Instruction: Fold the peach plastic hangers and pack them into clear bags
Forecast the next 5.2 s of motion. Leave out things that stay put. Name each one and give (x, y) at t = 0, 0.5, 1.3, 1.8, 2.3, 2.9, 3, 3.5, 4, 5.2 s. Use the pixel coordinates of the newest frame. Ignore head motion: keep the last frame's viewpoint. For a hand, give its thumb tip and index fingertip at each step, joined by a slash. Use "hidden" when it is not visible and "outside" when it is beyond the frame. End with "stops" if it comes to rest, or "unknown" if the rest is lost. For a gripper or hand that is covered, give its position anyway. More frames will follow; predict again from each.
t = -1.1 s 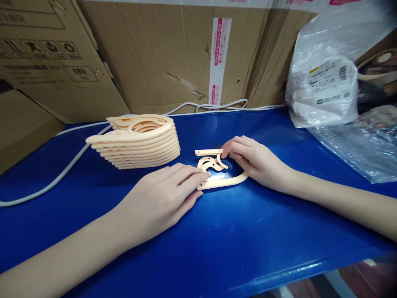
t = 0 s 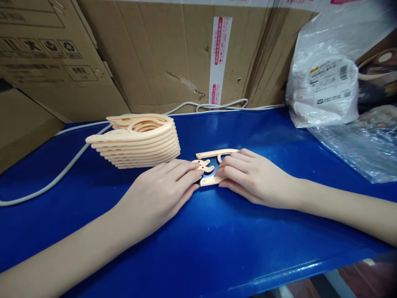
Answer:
peach folding plastic hanger: (228, 152) (239, 143) (244, 140) (243, 145) (241, 146) (241, 148) (241, 148) (236, 148) (233, 151) (232, 150)
small peach hooked hanger extension: (203, 169) (204, 169) (193, 172) (197, 195) (207, 199) (200, 201) (200, 202) (199, 194) (198, 191) (195, 192)
small peach hooked hanger extension: (198, 162) (196, 162) (187, 171) stops
left hand: (197, 184)/(203, 172) (189, 179)/(201, 168) (194, 176)/(186, 167) (196, 198)/(194, 203) (200, 204)/(197, 215) (213, 211)/(198, 208) (213, 208)/(198, 206) (204, 195)/(194, 200) (203, 194)/(189, 197) (201, 196)/(186, 200)
right hand: (220, 183)/(219, 182) (224, 182)/(222, 180) (223, 180)/(220, 174) (225, 190)/(212, 178) (227, 197)/(214, 185) (227, 190)/(212, 188) (228, 190)/(212, 190) (221, 198)/(213, 183) (221, 197)/(229, 191) (220, 198)/(225, 190)

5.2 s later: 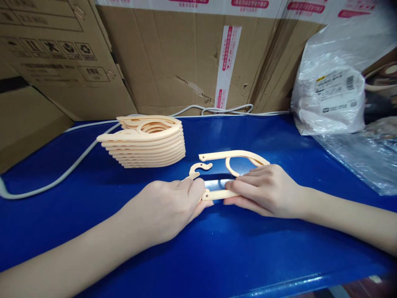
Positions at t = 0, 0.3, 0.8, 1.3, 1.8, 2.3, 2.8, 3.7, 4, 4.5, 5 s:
peach folding plastic hanger: (241, 154) (239, 156) (236, 167) (236, 169) (237, 167) (237, 166) (237, 166) (256, 158) (256, 156) stops
small peach hooked hanger extension: (203, 195) (205, 196) (203, 200) (201, 204) (198, 208) (196, 206) (195, 208) (200, 197) (204, 193) (201, 194) (200, 206)
left hand: (211, 199)/(193, 202) (211, 200)/(191, 203) (211, 209)/(191, 209) (208, 210)/(190, 207) (208, 208)/(191, 208) (207, 206)/(187, 209) (209, 208)/(188, 210) (198, 197)/(193, 203) (204, 194)/(198, 198) (202, 197)/(195, 205) (215, 212)/(196, 210)
right hand: (228, 202)/(232, 194) (229, 203)/(233, 197) (229, 210)/(236, 207) (229, 211)/(235, 208) (228, 211)/(235, 207) (228, 208)/(235, 205) (228, 209)/(235, 206) (229, 203)/(239, 201) (230, 206)/(239, 203) (230, 210)/(237, 202) (231, 210)/(238, 204)

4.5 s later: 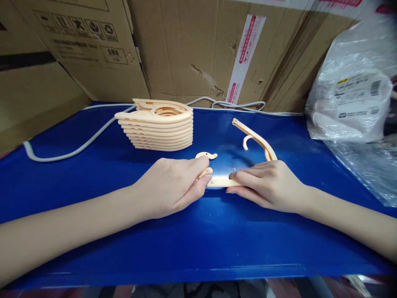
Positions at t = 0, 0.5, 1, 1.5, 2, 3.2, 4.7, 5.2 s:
peach folding plastic hanger: (262, 144) (262, 143) (262, 145) (262, 143) (262, 141) (256, 148) (249, 152) (237, 168)
small peach hooked hanger extension: (205, 172) (203, 184) (202, 182) (202, 182) (202, 182) hidden (202, 187) (199, 177)
left hand: (207, 174)/(199, 182) (217, 189)/(199, 187) (216, 188)/(197, 186) (216, 188)/(195, 186) (215, 187)/(194, 187) (212, 189)/(190, 188) (209, 188)/(195, 189) (205, 176)/(194, 177)
right hand: (230, 189)/(237, 187) (232, 189)/(238, 189) (231, 188)/(236, 187) (232, 190)/(238, 189) (231, 189)/(238, 189) (230, 191)/(232, 190) (229, 189)/(234, 189) (236, 168)/(236, 167)

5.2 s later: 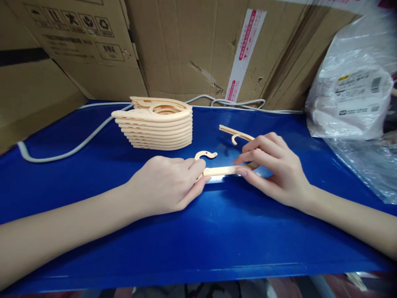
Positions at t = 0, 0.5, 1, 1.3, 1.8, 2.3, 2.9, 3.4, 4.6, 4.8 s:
peach folding plastic hanger: (239, 167) (245, 152) (239, 154) (243, 160) (243, 164) (248, 170) (248, 187) stops
small peach hooked hanger extension: (200, 176) (197, 173) (199, 185) (203, 196) (210, 212) (209, 216) (202, 175) (196, 145) (214, 166) (214, 165)
left hand: (206, 175)/(195, 176) (204, 171)/(191, 176) (210, 187)/(196, 183) (215, 202)/(197, 191) (213, 212)/(200, 207) (209, 213)/(197, 212) (202, 208)/(202, 211) (202, 200)/(212, 201) (202, 176)/(215, 179) (207, 181)/(218, 177)
right hand: (237, 167)/(238, 166) (246, 144)/(242, 151) (245, 147)/(238, 154) (240, 151)/(243, 157) (237, 151)/(234, 152) (243, 158)/(238, 145) (235, 157)/(234, 164) (234, 157)/(240, 167) (237, 151)/(235, 149) (238, 152)/(234, 151)

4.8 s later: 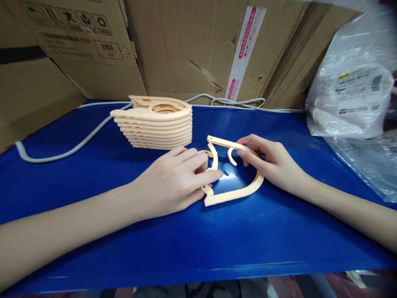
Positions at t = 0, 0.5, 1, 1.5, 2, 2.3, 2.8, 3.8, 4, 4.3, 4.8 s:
peach folding plastic hanger: (251, 186) (248, 183) (245, 172) (242, 169) (244, 170) (243, 174) (234, 187) (238, 197) (239, 205) stops
small peach hooked hanger extension: (214, 165) (210, 158) (215, 162) (220, 168) (228, 176) hidden hidden hidden hidden hidden hidden
small peach hooked hanger extension: (207, 153) (207, 153) (207, 153) (207, 153) (207, 153) (207, 153) (207, 153) (207, 153) (207, 153) (198, 156) (209, 162)
left hand: (207, 180)/(218, 177) (205, 179)/(212, 174) (214, 191)/(210, 178) (210, 183)/(211, 184) (211, 185)/(220, 182) (207, 184)/(221, 180) (209, 179)/(216, 179) (216, 202)/(227, 189) (216, 208)/(227, 196) (215, 207)/(226, 196) (215, 212)/(226, 197)
right hand: (238, 151)/(235, 150) (238, 151)/(237, 143) (241, 148)/(234, 144) (240, 151)/(232, 150) (238, 155)/(231, 149) (237, 157)/(228, 151) (232, 176)/(223, 171) (240, 164)/(218, 153) (230, 174)/(211, 159) (227, 177)/(210, 159) (229, 172)/(224, 164)

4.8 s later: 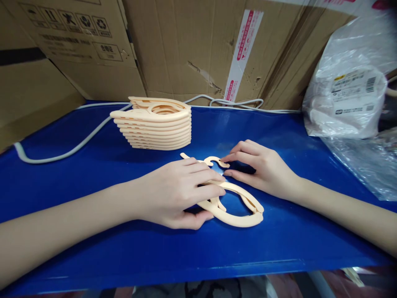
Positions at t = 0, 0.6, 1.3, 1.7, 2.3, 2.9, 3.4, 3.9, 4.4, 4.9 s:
peach folding plastic hanger: (236, 204) (234, 204) (236, 207) (232, 202) (233, 204) (207, 206) (203, 170) (204, 171) (207, 172) (207, 171)
small peach hooked hanger extension: hidden hidden hidden hidden (203, 186) (209, 176) (208, 158) (209, 162) (215, 162) (212, 156)
small peach hooked hanger extension: (207, 161) (228, 152) (245, 156) (234, 156) (239, 179) (256, 187) (237, 169) (235, 158) (236, 167) (231, 165)
left hand: (213, 210)/(224, 196) (207, 208)/(222, 196) (218, 211)/(222, 199) (207, 196)/(217, 193) (220, 215)/(210, 198) (227, 207)/(213, 174) (205, 172)/(213, 161) (207, 174)/(213, 167) (214, 178)/(207, 176) (214, 177)/(206, 178)
right hand: (227, 171)/(222, 164) (246, 137)/(245, 139) (228, 164)/(226, 148) (235, 160)/(221, 149) (228, 182)/(217, 178) (237, 189)/(234, 194) (227, 176)/(232, 176) (235, 163)/(231, 170) (234, 172)/(229, 178) (235, 170)/(226, 173)

